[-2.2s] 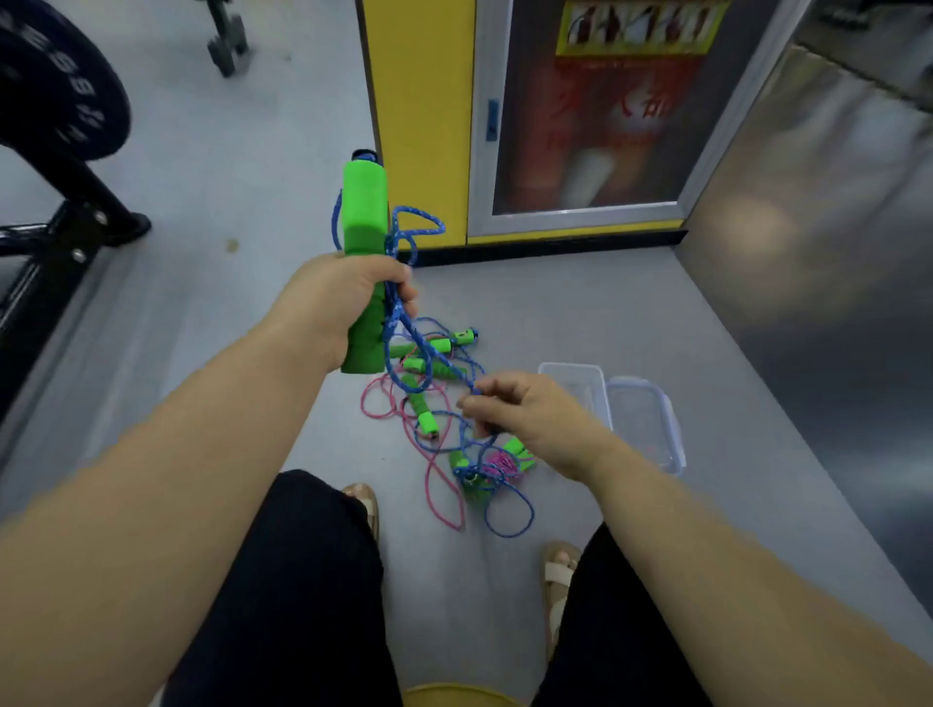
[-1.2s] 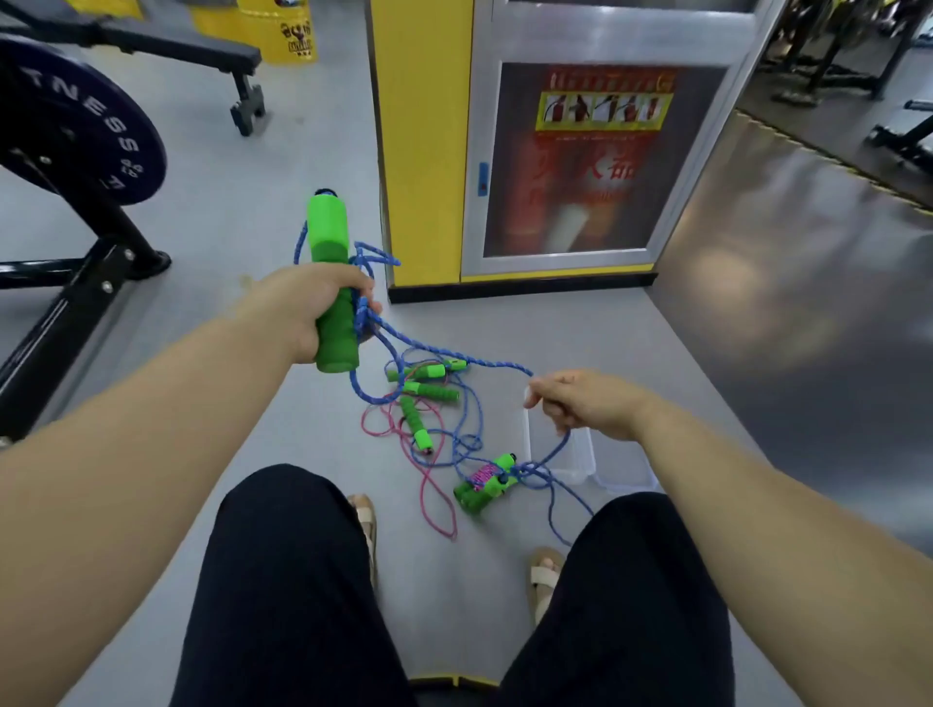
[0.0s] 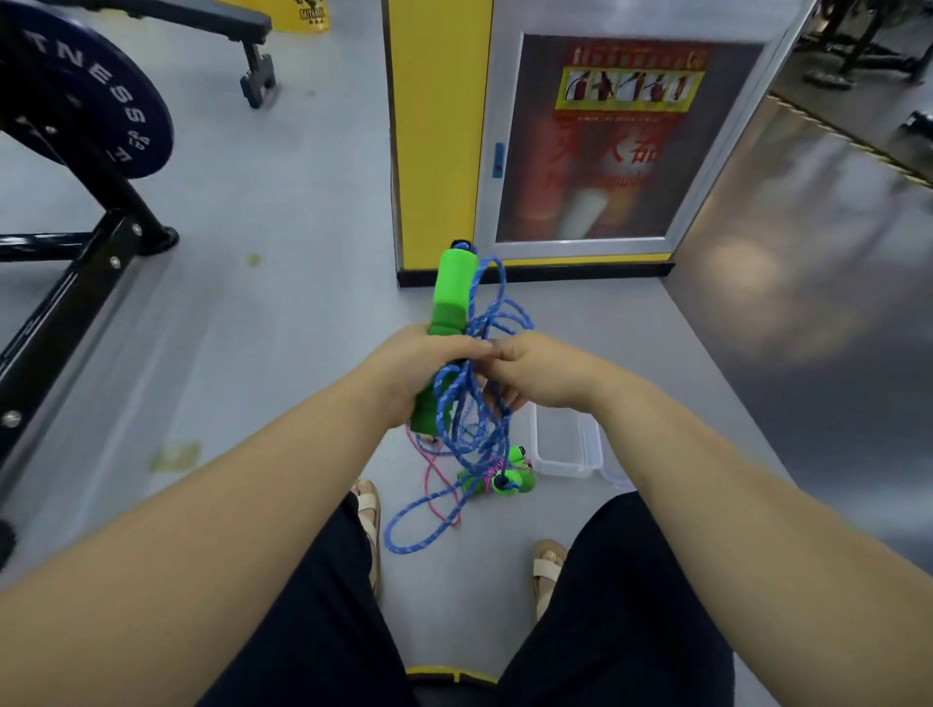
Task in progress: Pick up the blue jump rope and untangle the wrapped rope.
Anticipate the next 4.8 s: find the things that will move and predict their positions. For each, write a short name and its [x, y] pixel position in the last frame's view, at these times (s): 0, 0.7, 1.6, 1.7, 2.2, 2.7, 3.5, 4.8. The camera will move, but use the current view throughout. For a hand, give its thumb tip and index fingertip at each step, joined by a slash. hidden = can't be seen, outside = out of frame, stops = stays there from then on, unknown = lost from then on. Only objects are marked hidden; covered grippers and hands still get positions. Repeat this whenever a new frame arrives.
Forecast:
blue jump rope with green handles: [464, 364] [471, 361] [427, 359] [426, 358] [475, 385] [474, 393] [507, 429] [514, 410]
left hand: [489, 354]/[489, 353] [493, 338]/[494, 328] [444, 334]/[460, 331] [436, 334]/[447, 321] [475, 410]/[470, 391] [464, 419]/[460, 405] [500, 438]/[496, 428] [467, 346]/[470, 367]
right hand: [474, 358]/[476, 387] [495, 378]/[491, 411] [503, 390]/[482, 393] [522, 380]/[511, 378] [553, 349]/[560, 334] [554, 345]/[568, 342] [517, 427]/[532, 417] [563, 446]/[566, 430]

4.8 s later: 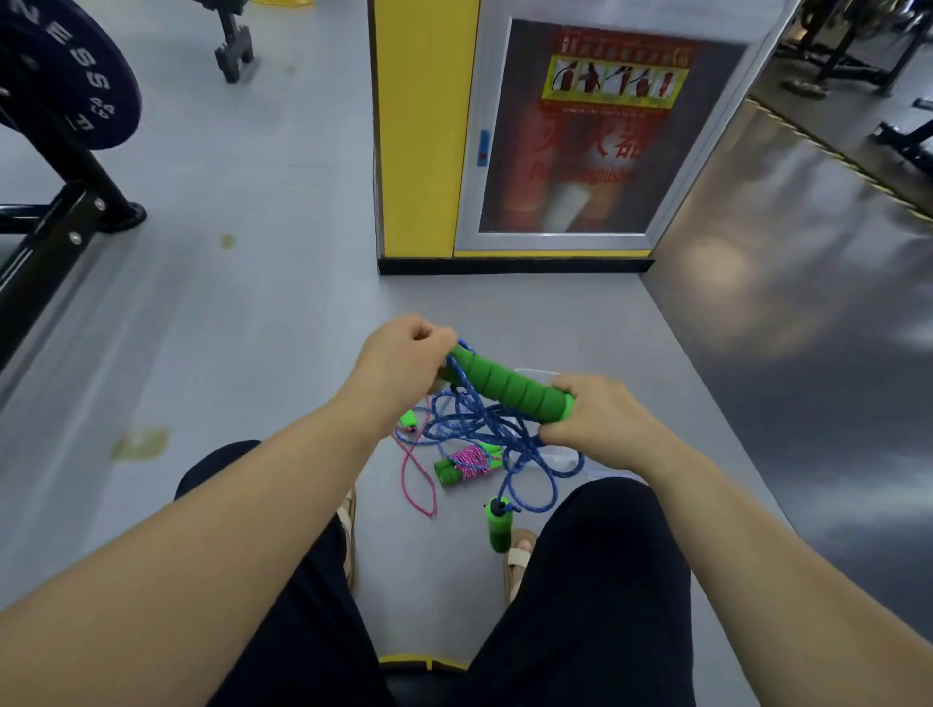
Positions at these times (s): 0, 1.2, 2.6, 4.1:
blue jump rope with green handles: [493, 396] [446, 346] [383, 339] [491, 382]
left hand: [447, 331]/[449, 352] [462, 343]/[454, 347] [385, 315]/[382, 321] [547, 393]/[533, 384]
right hand: [541, 434]/[544, 418] [533, 414]/[502, 407] [532, 464]/[545, 481] [563, 289]/[549, 290]

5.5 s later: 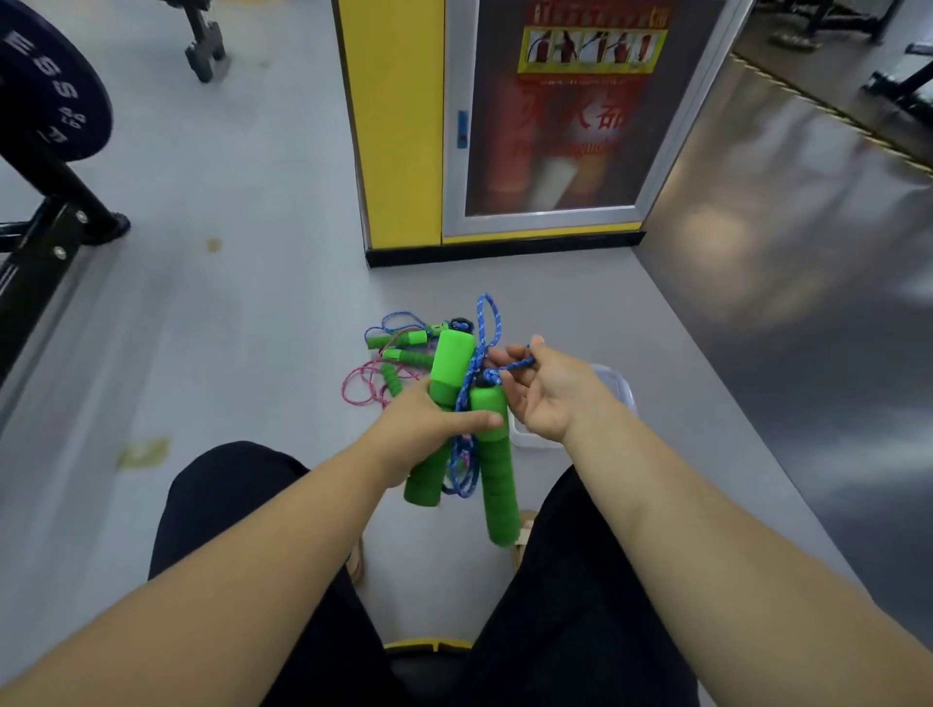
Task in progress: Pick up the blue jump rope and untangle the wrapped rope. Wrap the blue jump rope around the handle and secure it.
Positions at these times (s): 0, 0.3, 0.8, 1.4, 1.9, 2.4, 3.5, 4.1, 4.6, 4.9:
blue jump rope with green handles: [466, 408] [457, 413] [426, 462] [464, 426] [479, 452] [479, 451] [349, 331] [405, 346] [433, 405] [439, 365]
left hand: [500, 419]/[497, 392] [478, 372]/[474, 382] [432, 408]/[409, 428] [471, 383]/[483, 405] [492, 417]/[477, 450] [516, 434]/[492, 445] [375, 329]/[388, 344] [450, 358]/[443, 378] [448, 439]/[470, 438] [451, 385]/[478, 390]
right hand: [533, 336]/[509, 353] [468, 394]/[462, 399] [525, 399]/[514, 415] [486, 391]/[455, 396] [474, 406]/[458, 411] [478, 406]/[453, 414] [607, 199]/[600, 221] [586, 376]/[584, 326] [508, 340]/[505, 365] [513, 358]/[491, 360]

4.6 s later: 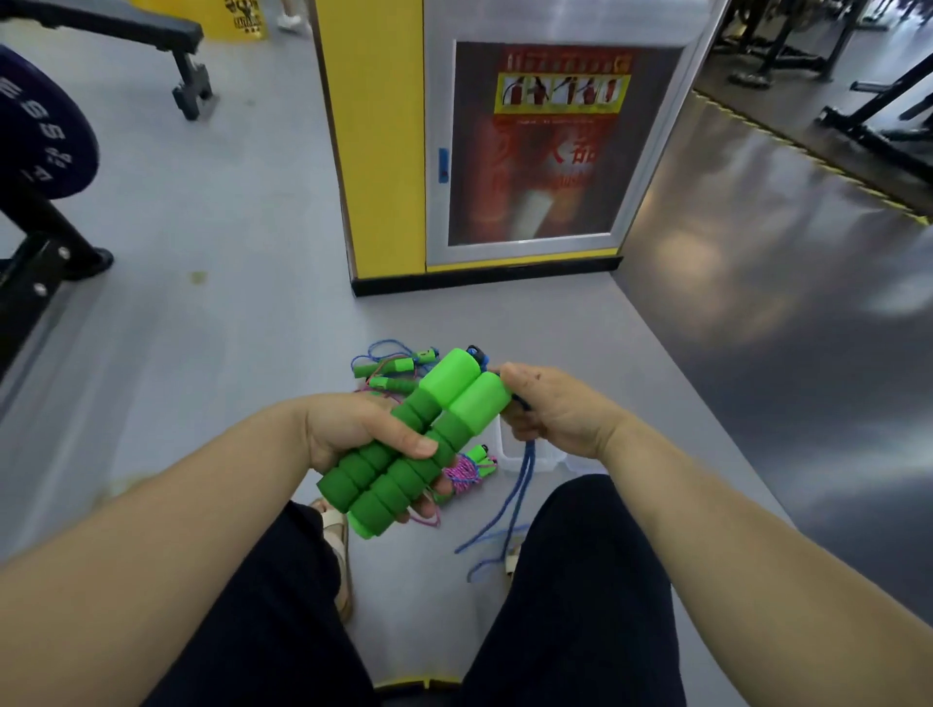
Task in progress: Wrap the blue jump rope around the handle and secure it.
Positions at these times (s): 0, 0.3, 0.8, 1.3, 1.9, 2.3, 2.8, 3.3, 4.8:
blue jump rope with green handles: [417, 437] [423, 397] [426, 395] [471, 437] [434, 381] [438, 358] [466, 395] [480, 385] [415, 192]
left hand: [432, 471]/[454, 468] [433, 419]/[460, 422] [437, 422]/[420, 413] [448, 433]/[441, 422] [458, 411]/[450, 353] [445, 384]/[436, 348] [429, 372]/[440, 361] [500, 429]/[477, 402] [450, 227]/[432, 214]
right hand: [488, 372]/[486, 395] [494, 387]/[473, 390] [466, 442]/[465, 443] [462, 421]/[457, 416] [469, 409]/[463, 431] [470, 417]/[449, 439] [459, 366]/[457, 357] [495, 394]/[477, 392] [542, 336]/[543, 358]

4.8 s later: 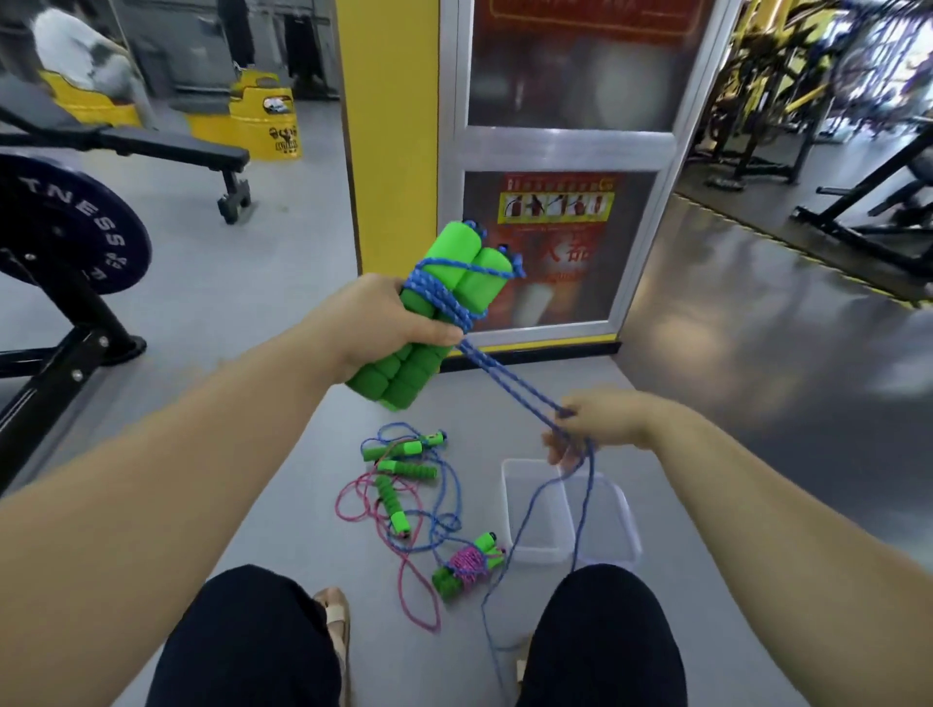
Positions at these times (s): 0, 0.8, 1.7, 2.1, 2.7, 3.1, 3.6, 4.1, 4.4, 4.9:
blue jump rope with green handles: [434, 309] [482, 427] [452, 429] [482, 508] [522, 489] [499, 439] [453, 420] [502, 480] [507, 498] [472, 478]
left hand: [464, 342]/[448, 330] [506, 476]/[487, 419] [413, 455]/[403, 449] [422, 466]/[443, 463] [461, 478]/[531, 427] [462, 475]/[483, 420] [426, 449]/[440, 405] [445, 456]/[474, 433] [451, 483]/[522, 438] [433, 449]/[490, 437]
right hand: [545, 428]/[546, 448] [485, 426]/[482, 444] [455, 479]/[451, 506] [478, 489]/[468, 482] [498, 459]/[504, 465] [496, 480]/[478, 486] [462, 488]/[461, 522] [487, 451]/[491, 455] [490, 461]/[500, 475] [508, 479]/[494, 480]

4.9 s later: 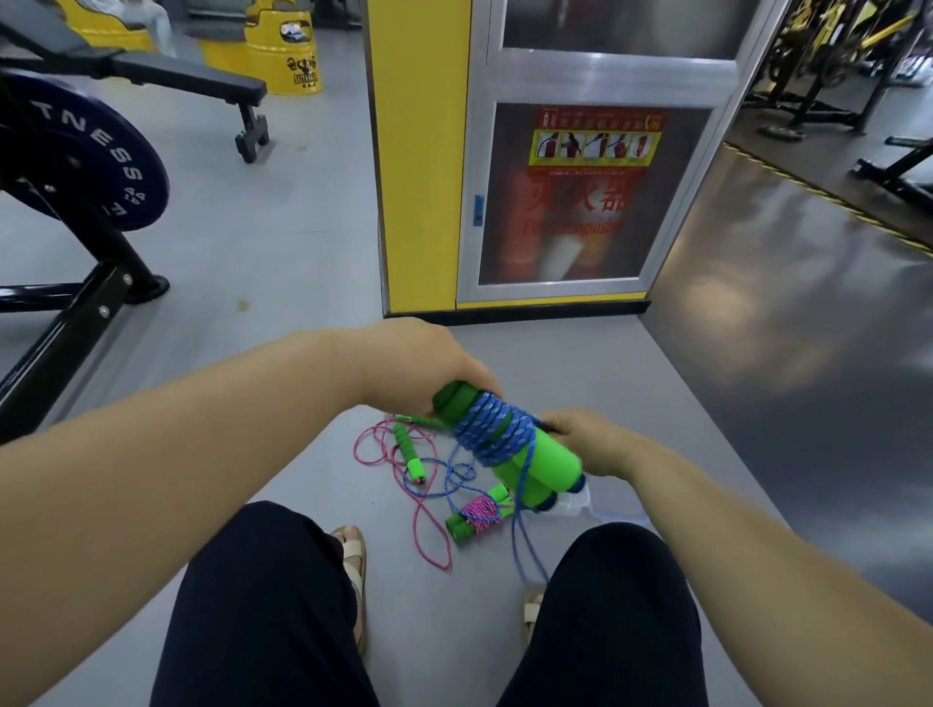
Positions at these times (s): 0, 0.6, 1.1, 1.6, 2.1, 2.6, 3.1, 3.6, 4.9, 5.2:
blue jump rope with green handles: [493, 429] [486, 366] [528, 448] [545, 461] [525, 381] [494, 442] [534, 460] [544, 468] [511, 419] [487, 417]
left hand: [454, 395]/[516, 386] [451, 389]/[471, 351] [466, 411]/[488, 400] [504, 466]/[555, 417] [502, 424]/[498, 392] [467, 426]/[487, 406] [498, 470]/[504, 419] [501, 469]/[502, 429] [461, 368]/[434, 299] [520, 434]/[512, 413]
right hand: [529, 432]/[514, 432] [479, 432]/[473, 462] [501, 421]/[503, 408] [525, 428]/[515, 438] [505, 426]/[500, 451] [479, 448]/[489, 440] [484, 435]/[502, 413] [508, 416]/[513, 419] [511, 367]/[505, 380] [492, 370]/[484, 377]

